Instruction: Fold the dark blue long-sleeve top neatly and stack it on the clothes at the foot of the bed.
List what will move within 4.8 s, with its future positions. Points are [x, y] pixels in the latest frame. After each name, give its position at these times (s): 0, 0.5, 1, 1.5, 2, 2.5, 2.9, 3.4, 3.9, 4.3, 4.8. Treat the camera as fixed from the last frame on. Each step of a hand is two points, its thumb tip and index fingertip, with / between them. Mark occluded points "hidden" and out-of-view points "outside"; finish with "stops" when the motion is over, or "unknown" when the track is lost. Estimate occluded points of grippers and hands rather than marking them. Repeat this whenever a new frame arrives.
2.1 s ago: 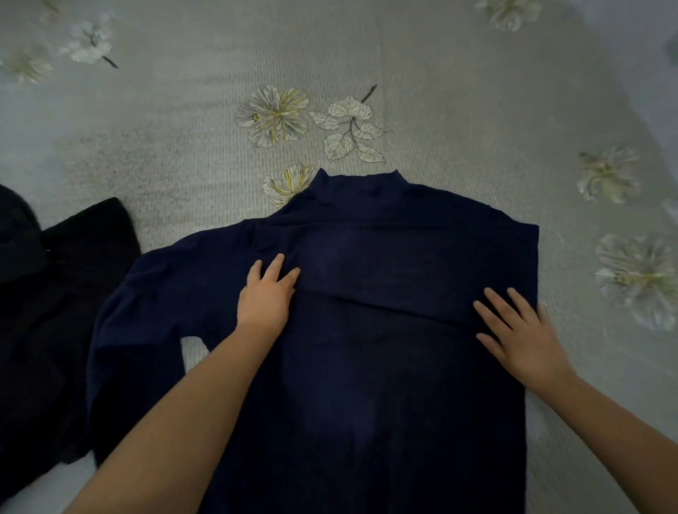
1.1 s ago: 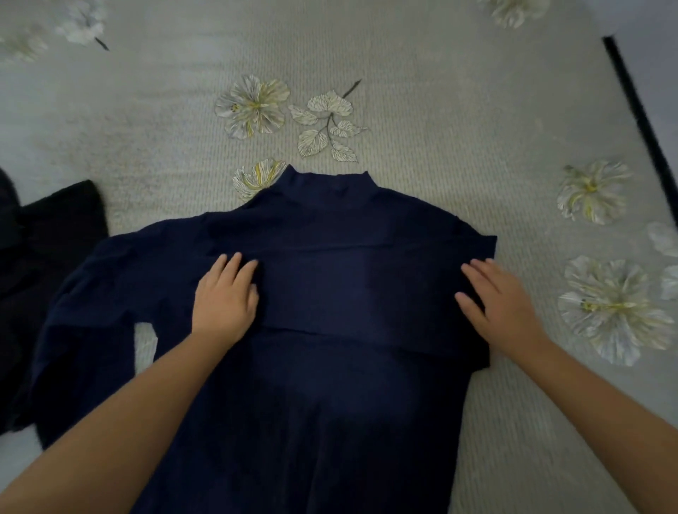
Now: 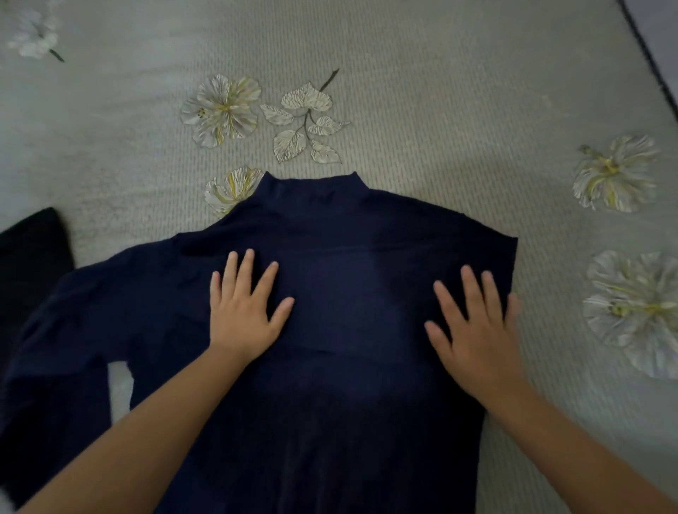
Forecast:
dark blue long-sleeve top: [318, 360] [305, 404] [252, 442] [119, 491] [201, 460] [176, 444] [192, 463] [303, 437] [310, 411] [301, 398] [315, 363]
left hand: [293, 292]/[269, 261] [197, 344]/[182, 314] [6, 440]/outside outside outside outside outside [280, 399]/[282, 375] [241, 361]/[235, 314] [227, 322]/[224, 301] [193, 219]/[175, 228]
right hand: [430, 310]/[444, 279] [385, 338]/[409, 315] [212, 423]/[242, 372] [218, 414]/[230, 365] [153, 411]/[178, 358] [158, 417]/[180, 365] [238, 413]/[260, 361] [426, 428]/[446, 407] [381, 310]/[398, 289] [468, 349]/[502, 332] [434, 273]/[445, 260]

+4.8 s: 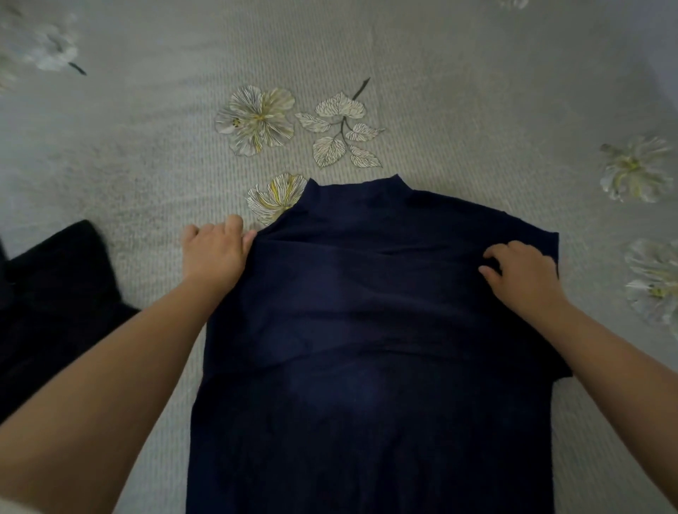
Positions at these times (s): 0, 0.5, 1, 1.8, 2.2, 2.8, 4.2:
dark blue long-sleeve top: [376, 360] [378, 351] [347, 354] [351, 346] [369, 343] [367, 345] [368, 366]
left hand: [246, 224]/[225, 235] [243, 241]/[221, 226] [213, 289]/[196, 272] [201, 238]/[186, 233] [211, 221]/[219, 240] [191, 222]/[175, 215] [287, 296]/[260, 263]
right hand: [483, 267]/[490, 254] [456, 255]/[456, 257] [281, 223]/[292, 207] [327, 264]/[339, 240] [355, 274]/[368, 253] [356, 264]/[373, 250] [480, 240]/[508, 229]

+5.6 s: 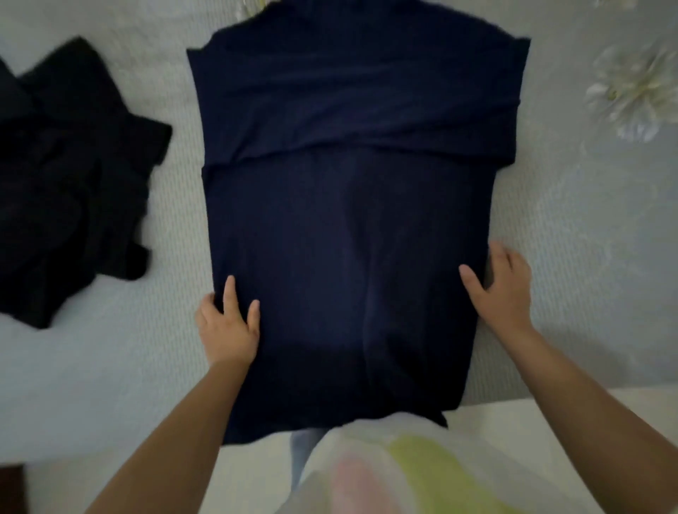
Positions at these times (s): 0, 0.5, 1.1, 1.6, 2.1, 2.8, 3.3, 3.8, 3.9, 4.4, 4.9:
dark blue long-sleeve top: [355, 212] [344, 263] [348, 321] [320, 405] [335, 226] [343, 181] [346, 181] [342, 165] [341, 161] [348, 171] [374, 163]
left hand: [253, 306]/[227, 284] [238, 398]/[218, 373] [234, 456]/[187, 415] [175, 513]/[146, 454] [162, 229]/[130, 214] [227, 108]/[197, 81] [297, 111]/[286, 113] [305, 130]/[291, 99] [330, 160]/[313, 135] [346, 250]/[315, 199] [367, 211]/[361, 166]
right hand: [459, 264]/[481, 248] [455, 410]/[475, 377] [481, 462]/[531, 419] [513, 504]/[555, 453] [514, 192]/[546, 161] [446, 71]/[476, 51] [474, 58]/[466, 41] [448, 174]/[469, 156] [456, 218]/[480, 204] [509, 244]/[520, 239] [482, 224]/[526, 222]

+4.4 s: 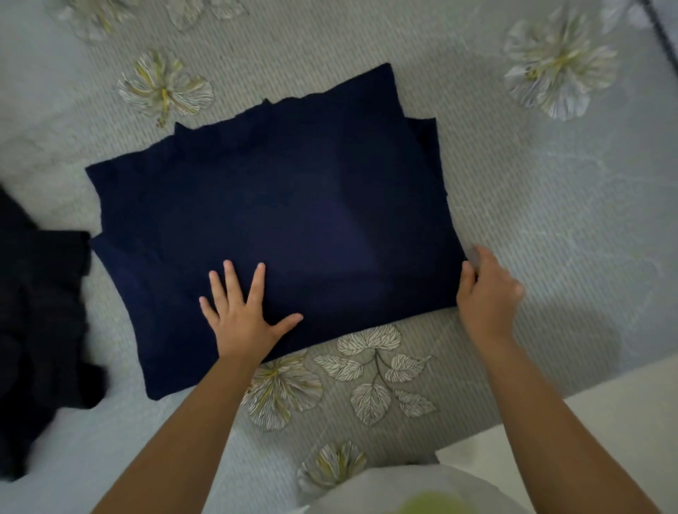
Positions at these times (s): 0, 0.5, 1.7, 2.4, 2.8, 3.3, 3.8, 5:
dark blue long-sleeve top: [281, 228] [301, 219] [227, 293] [174, 268] [182, 261] [200, 327] [208, 326] [256, 510]
left hand: [303, 308]/[257, 262] [310, 267]/[292, 220] [244, 181]/[268, 161] [89, 263]/[102, 222] [139, 277]/[101, 225] [149, 393]/[149, 354] [161, 340]/[156, 294] [177, 435]/[183, 358]
right hand: [466, 261]/[478, 248] [432, 251]/[478, 232] [310, 288]/[328, 272] [144, 387]/[179, 366] [214, 345]/[268, 343] [305, 387]/[341, 372] [267, 454]/[273, 439] outside/[405, 484]

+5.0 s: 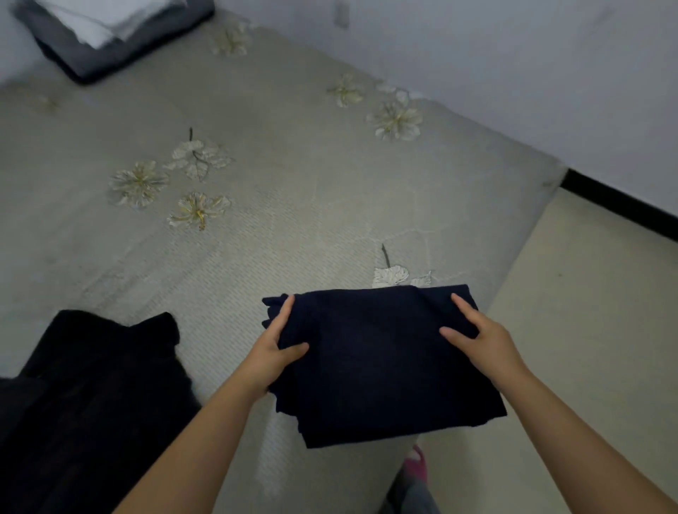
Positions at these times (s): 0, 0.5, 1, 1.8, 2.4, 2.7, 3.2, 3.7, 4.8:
dark blue long-sleeve top: [381, 362] outside hidden outside outside outside outside outside outside
left hand: [309, 343]/[293, 291] outside unknown
right hand: [439, 329]/[450, 292] outside unknown

